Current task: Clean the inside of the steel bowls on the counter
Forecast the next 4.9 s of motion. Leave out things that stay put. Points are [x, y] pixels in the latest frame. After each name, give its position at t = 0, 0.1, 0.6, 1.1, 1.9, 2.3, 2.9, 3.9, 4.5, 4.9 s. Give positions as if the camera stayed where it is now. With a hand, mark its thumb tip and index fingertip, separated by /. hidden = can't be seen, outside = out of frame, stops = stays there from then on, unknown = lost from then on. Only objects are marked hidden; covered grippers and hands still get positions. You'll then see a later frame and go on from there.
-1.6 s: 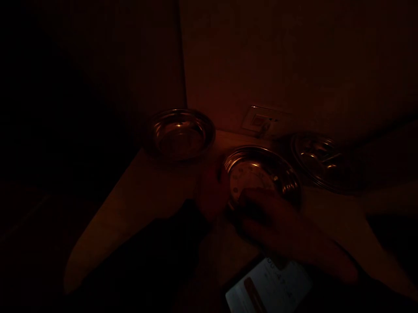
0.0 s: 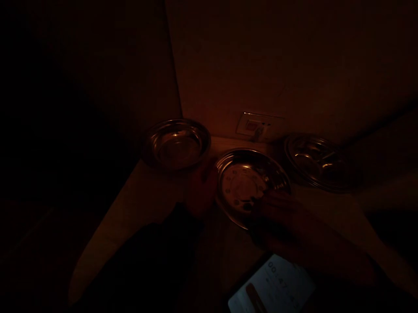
steel bowl with patterned base: [251, 187] [252, 188] [260, 184] [258, 184] [254, 185] [254, 183] [255, 184] [251, 185] [250, 184] [253, 186]
dark cleaning cloth: [261, 226] [263, 225] [241, 212] [243, 212] [247, 223] [252, 223] [263, 223] [259, 224] [238, 221] [247, 220]
left hand: [216, 165]/[220, 158] [216, 166]/[222, 159] [223, 174]/[229, 162] [223, 174]/[229, 164] [218, 168]/[221, 160] stops
right hand: [263, 228]/[249, 222] [264, 226]/[251, 221] [240, 211]/[239, 214] [245, 212]/[243, 212] [249, 226]/[245, 223] [252, 225]/[247, 221] [255, 224]/[252, 226] [256, 227]/[252, 231] [240, 220]/[237, 223] [244, 220]/[242, 225]

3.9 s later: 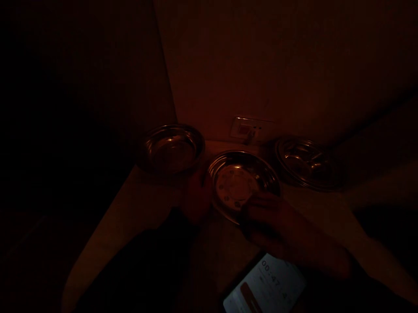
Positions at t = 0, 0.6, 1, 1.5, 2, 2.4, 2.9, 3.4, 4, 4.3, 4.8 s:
dark cleaning cloth: [251, 224] [231, 222] [239, 220] [229, 220] [247, 231] [246, 223] [253, 227] [250, 228] [238, 223] [254, 230] [248, 233]
right hand: [248, 227]/[244, 231] [233, 220]/[230, 224] [236, 221]/[234, 225] [230, 219]/[229, 222] [247, 237]/[241, 235] [245, 223]/[240, 221] [248, 228]/[247, 232] [244, 226]/[242, 229] [239, 223]/[236, 226] [252, 232]/[246, 234] [250, 235]/[245, 235]

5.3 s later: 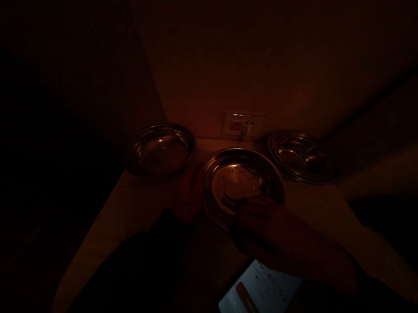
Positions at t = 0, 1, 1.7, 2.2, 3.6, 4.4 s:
steel bowl with patterned base: [243, 189] [260, 201] [263, 207] [260, 207] [261, 205] [246, 195]
dark cleaning cloth: [242, 231] [232, 217] [233, 220] [231, 219] [237, 222] [249, 228]
left hand: [202, 168]/[209, 164] [214, 176]/[221, 173] [216, 177]/[222, 175] [216, 177]/[223, 175] [217, 174]/[224, 173] [207, 171]/[214, 169]
right hand: [240, 233]/[236, 233] [224, 211]/[223, 215] [225, 213]/[226, 219] [225, 211]/[224, 215] [229, 222]/[229, 227] [240, 234]/[240, 244]

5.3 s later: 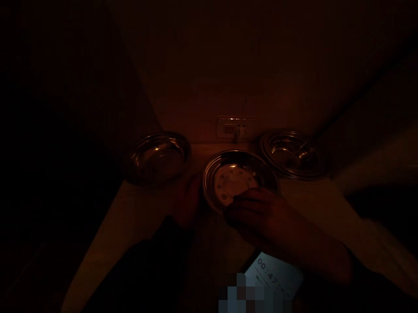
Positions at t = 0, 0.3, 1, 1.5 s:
left hand: [199, 173]/[208, 174] [206, 175]/[207, 169] stops
right hand: [234, 222]/[226, 219] [231, 221]/[222, 215] [242, 221]/[234, 222] [236, 222]/[230, 223]

